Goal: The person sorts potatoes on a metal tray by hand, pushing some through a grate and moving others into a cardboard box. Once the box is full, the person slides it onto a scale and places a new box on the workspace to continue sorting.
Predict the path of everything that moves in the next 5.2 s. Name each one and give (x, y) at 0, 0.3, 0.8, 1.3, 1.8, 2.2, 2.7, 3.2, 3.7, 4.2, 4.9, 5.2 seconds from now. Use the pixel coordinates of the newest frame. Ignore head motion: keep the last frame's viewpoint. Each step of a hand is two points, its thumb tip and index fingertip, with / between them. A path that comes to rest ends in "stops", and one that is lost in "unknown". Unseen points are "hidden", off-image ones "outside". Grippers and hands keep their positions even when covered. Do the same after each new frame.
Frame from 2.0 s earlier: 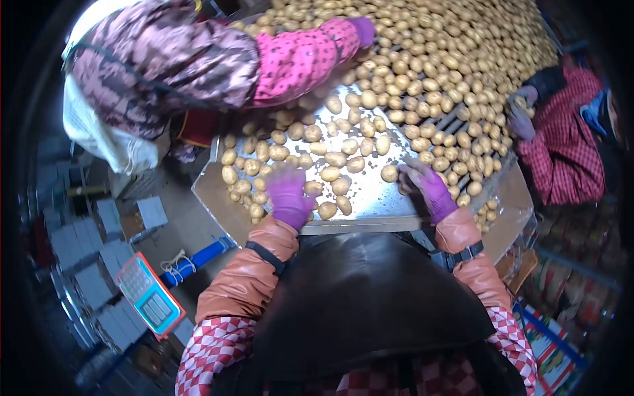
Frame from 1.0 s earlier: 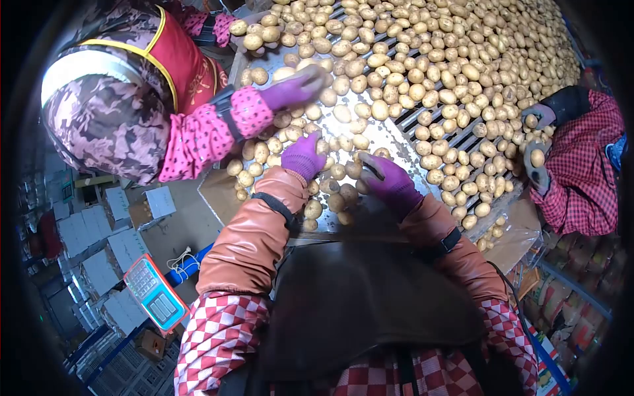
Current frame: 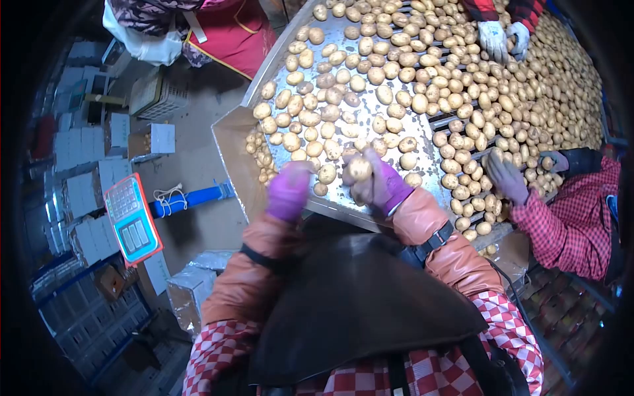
yellow potato: hidden hidden hidden hidden hidden (401, 128) (480, 287) hidden hidden hidden hidden hidden
left hand: (312, 176)/(310, 167) (221, 185)/(206, 174) (331, 101)/(328, 92) (320, 142)/(320, 122) (338, 182)/(340, 159) (362, 134)/(364, 123) (427, 142)/(435, 118) (413, 159)/(414, 135) (323, 169)/(319, 149) (311, 155)/(311, 145) (350, 126)/(345, 115) (365, 65)/(350, 47)
right hand: (366, 151)/(348, 162) (408, 127)/(427, 110) (382, 189)/(380, 172) (433, 207)/(446, 200) (401, 88)/(403, 82) (393, 128)/(394, 125) (488, 282)/(485, 275) (529, 349)/(534, 358) (456, 187)/(464, 168) (379, 125)/(392, 104) (415, 160)/(403, 157) (413, 181)/(409, 168)

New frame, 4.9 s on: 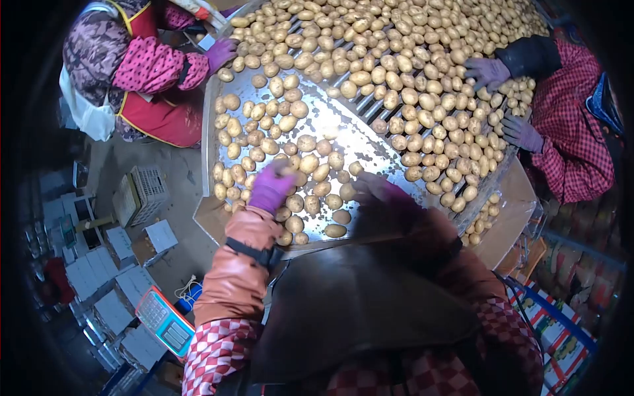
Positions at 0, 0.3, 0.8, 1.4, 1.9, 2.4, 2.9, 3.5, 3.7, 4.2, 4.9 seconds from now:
large oval potato: hidden hidden hidden hidden hidden (295, 154) (454, 188) hidden hidden hidden hidden
left hand: (296, 174)/(288, 164) (281, 110)/(261, 99) (281, 209)/(272, 189) (315, 235)/(310, 217) (243, 171)/(234, 164) (304, 165)/(290, 140) (329, 176)/(323, 147) (330, 185)/(326, 159) (335, 191)/(330, 162) (295, 213)/(284, 190) (287, 190)/(284, 180)
right hand: (363, 179)/(355, 177) (371, 199)/(362, 188) (385, 176)/(375, 174) (334, 206)/(343, 176) (351, 169)/(358, 149) (313, 174)/(312, 151) (445, 195)/(459, 174) (513, 295)/(509, 288) (486, 308)/(480, 302) (447, 213)/(434, 206) (338, 209)/(324, 189)

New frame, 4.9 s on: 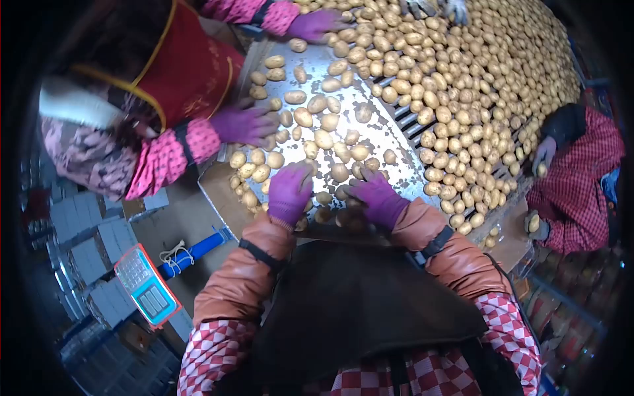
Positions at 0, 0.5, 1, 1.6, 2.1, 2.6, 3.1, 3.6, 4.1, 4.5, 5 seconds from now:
yellow potato: hidden (335, 146) (469, 249) hidden hidden hidden hidden hidden hidden hidden hidden
left hand: (312, 179)/(311, 167) (345, 154)/(334, 132) (369, 148)/(363, 117) (344, 219)/(349, 190) (304, 210)/(299, 187) (296, 208)/(293, 188) (336, 146)/(335, 128) (318, 216)/(324, 201) (328, 133)/(307, 110) (291, 213)/(289, 195) (285, 217)/(279, 201)
right hand: (355, 209)/(346, 185) (389, 200)/(374, 184) (461, 243)/(466, 228) (384, 209)/(395, 184) (423, 202)/(422, 188) (406, 187)/(416, 166) (378, 194)/(356, 206) (384, 132)/(399, 105) (363, 221)/(354, 201) (420, 209)/(428, 191) (363, 135)/(367, 121)

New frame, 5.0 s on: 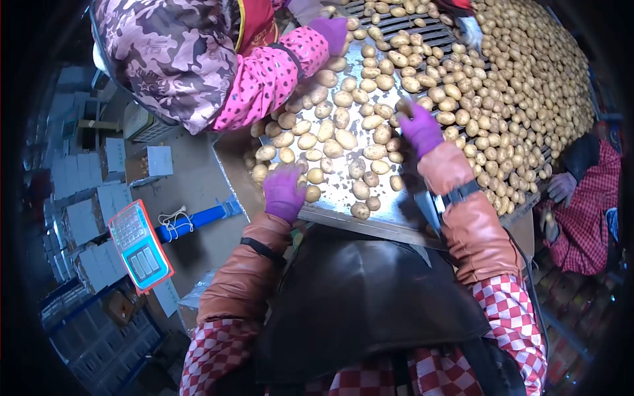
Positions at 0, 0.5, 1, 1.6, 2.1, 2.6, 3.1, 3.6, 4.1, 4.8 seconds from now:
blemished yellow potato: hidden hidden hidden hidden hidden hidden hidden (367, 155) (381, 182) (486, 266)
left hand: (306, 185)/(303, 168) (344, 121)/(340, 100) (329, 175)/(320, 149) (336, 173)/(331, 148) (373, 97)/(365, 75) (328, 177)/(327, 162) (340, 145)/(341, 131) (371, 166)/(362, 151) (328, 147)/(315, 118) (343, 137)/(339, 116)
right hand: (396, 115)/(400, 105) (398, 147)/(400, 133) (404, 204)/(421, 191) (431, 147)/(435, 131) (384, 191)/(389, 169) (416, 197)/(421, 182) (354, 208)/(353, 187) (384, 162)/(372, 154) (378, 159)/(365, 161) (500, 259)/(490, 253)

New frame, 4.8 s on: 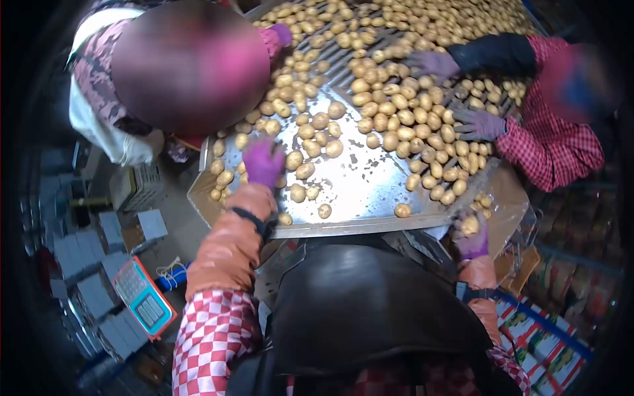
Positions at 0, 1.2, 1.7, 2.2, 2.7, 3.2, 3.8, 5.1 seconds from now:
handful of yellow potatoes: hidden hidden hidden hidden (336, 128) (356, 133) (352, 116) (352, 174)
left hand: (283, 151)/(274, 134) (278, 191)/(275, 180) (266, 171)/(265, 163) (252, 155)/(252, 143) (288, 165)/(284, 151) (318, 89)/(315, 77) (291, 117)/(290, 109) (280, 121)/(273, 112)
right hand: (482, 212)/(468, 210) (327, 191)/(324, 168) (367, 199)/(370, 182) (347, 130)/(344, 114) (330, 132)/(332, 123) (356, 146)/(352, 132) (355, 98)/(342, 111) (366, 156)/(341, 153)

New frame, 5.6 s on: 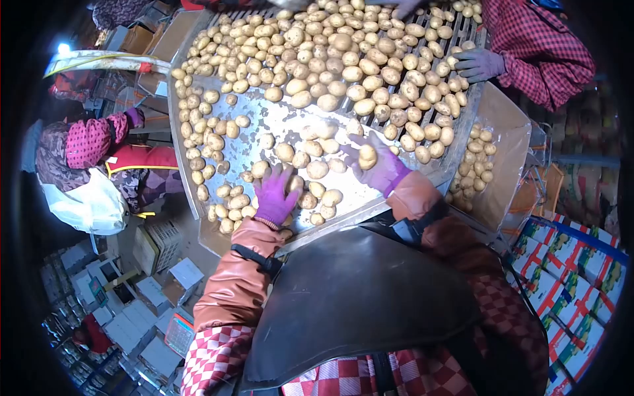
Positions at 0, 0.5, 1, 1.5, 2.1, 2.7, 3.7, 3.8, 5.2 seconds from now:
handful of yellow potatoes: (368, 156) (472, 161) hidden hidden hidden hidden hidden hidden hidden
left hand: (299, 193)/(291, 170) (298, 193)/(298, 178) (339, 198)/(335, 178) (291, 192)/(272, 172) (271, 230)/(254, 218) (249, 174)/(246, 166) (286, 164)/(270, 156) (291, 168)/(271, 157) (238, 266)/(227, 261)
right hand: (370, 132)/(350, 138) (468, 156)/(455, 152) (388, 168)/(375, 164) (491, 157)/(471, 145) (317, 137)/(316, 110) (299, 195)/(298, 182) (524, 141)/(522, 128) (503, 132)/(495, 119) (268, 215)/(264, 190)

